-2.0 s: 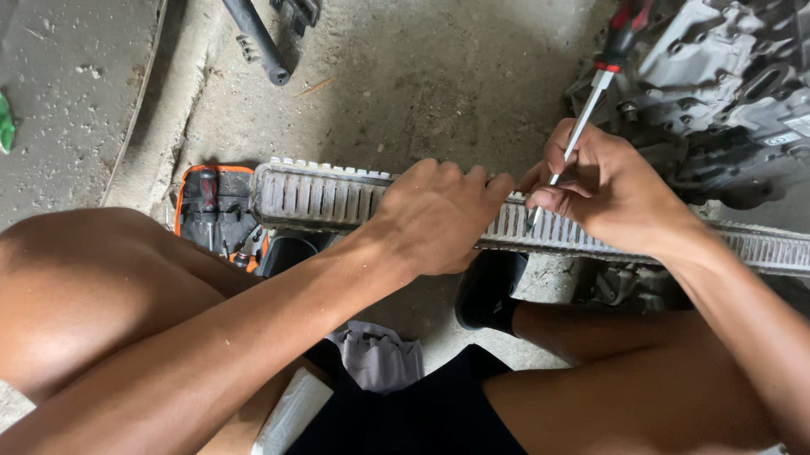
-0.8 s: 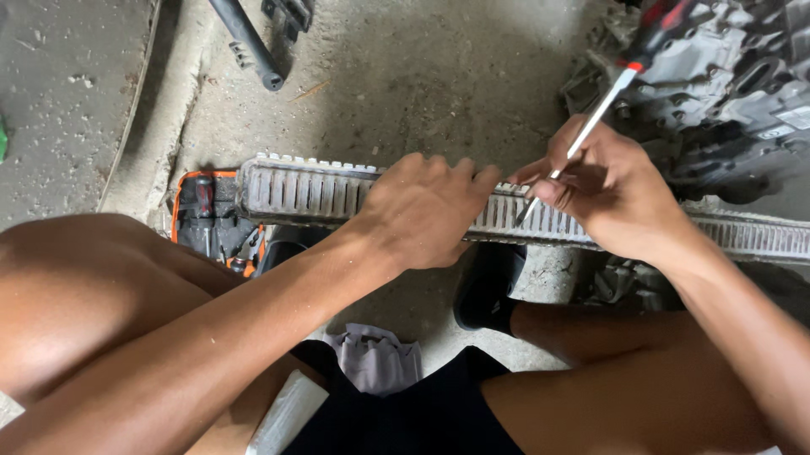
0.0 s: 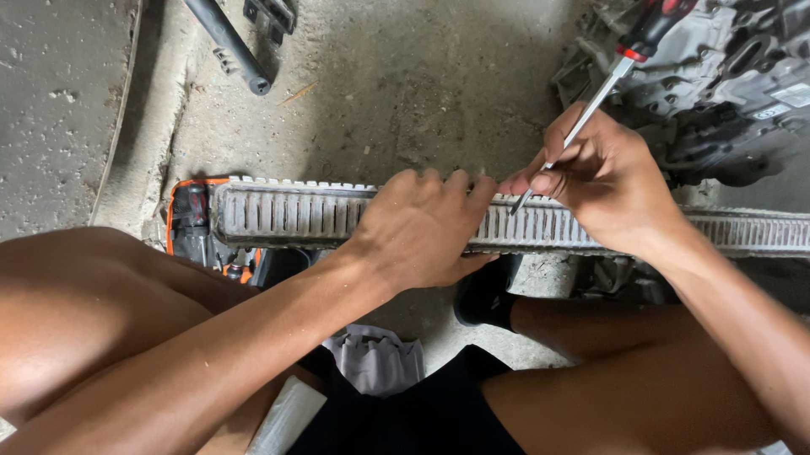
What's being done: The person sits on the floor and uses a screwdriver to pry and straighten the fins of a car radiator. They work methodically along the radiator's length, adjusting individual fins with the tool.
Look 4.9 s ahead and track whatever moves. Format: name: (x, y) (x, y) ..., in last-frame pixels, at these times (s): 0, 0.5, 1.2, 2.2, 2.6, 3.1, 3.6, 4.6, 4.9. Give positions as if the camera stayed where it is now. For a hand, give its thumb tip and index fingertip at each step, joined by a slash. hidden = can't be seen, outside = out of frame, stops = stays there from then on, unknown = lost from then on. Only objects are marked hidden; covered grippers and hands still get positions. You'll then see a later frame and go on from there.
red and black flathead screwdriver: (616, 75) (605, 76) (615, 66) (588, 69) (589, 65) (583, 67) (577, 69) (546, 85) (545, 86)
right hand: (541, 178)/(550, 163) (533, 177)/(545, 163) (539, 176)/(553, 162) (530, 181)/(538, 167) (532, 173)/(541, 161) (528, 180)/(536, 163) (524, 183)/(531, 169) (514, 199)/(522, 185) (511, 204)/(521, 188)

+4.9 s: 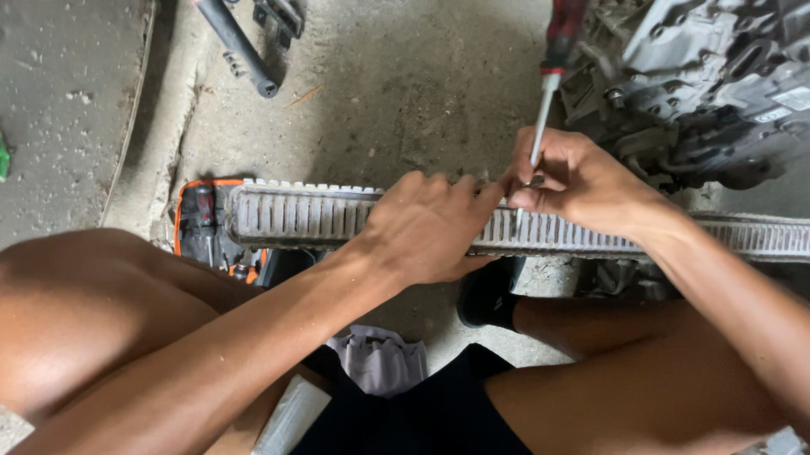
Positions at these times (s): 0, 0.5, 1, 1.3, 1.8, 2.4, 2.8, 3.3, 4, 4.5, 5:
red and black flathead screwdriver: (549, 90) (540, 97) (642, 69) (636, 127) (545, 133) (584, 138) (602, 135) (606, 134) (613, 136) (615, 141) (661, 108)
aluminum car radiator: (526, 227) (526, 228) (526, 230) (511, 237) (502, 239) (512, 232) (517, 232) (515, 232) (516, 226) (515, 235) (518, 234)
left hand: (495, 271)/(482, 191) (497, 266)/(489, 182) (469, 267)/(459, 200) (456, 270)/(439, 215) (447, 275)/(433, 216) (474, 271)/(459, 207) (489, 273)/(473, 203) (493, 275)/(474, 205) (498, 271)/(477, 197) (502, 274)/(482, 205) (505, 274)/(485, 206)
right hand: (515, 205)/(525, 190) (509, 212)/(524, 200) (546, 196)/(559, 173) (544, 207)/(564, 181) (498, 204)/(507, 185) (527, 212)/(536, 192) (533, 213)/(548, 194) (544, 211)/(553, 193) (559, 204)/(558, 192) (569, 206)/(561, 189) (574, 191)/(584, 174)

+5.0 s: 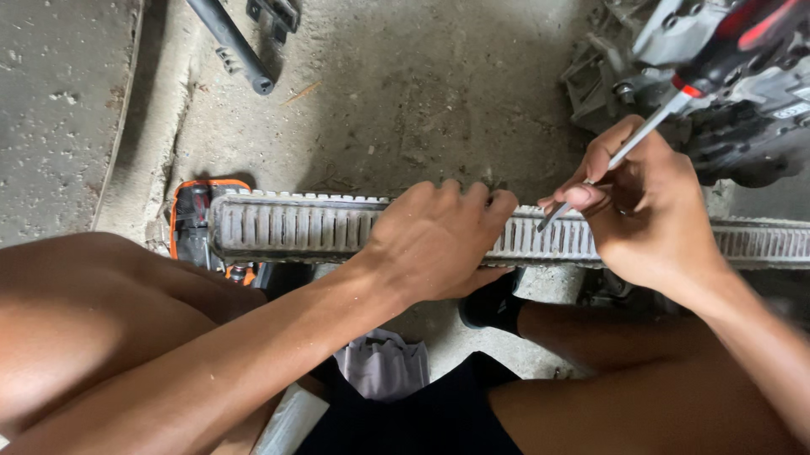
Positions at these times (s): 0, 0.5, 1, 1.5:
red and black flathead screwdriver: (675, 105) (663, 95) (604, 77) (595, 77)
right hand: (580, 191)/(592, 174) (571, 185)/(587, 166) (577, 182)/(564, 164) (548, 183)/(556, 170)

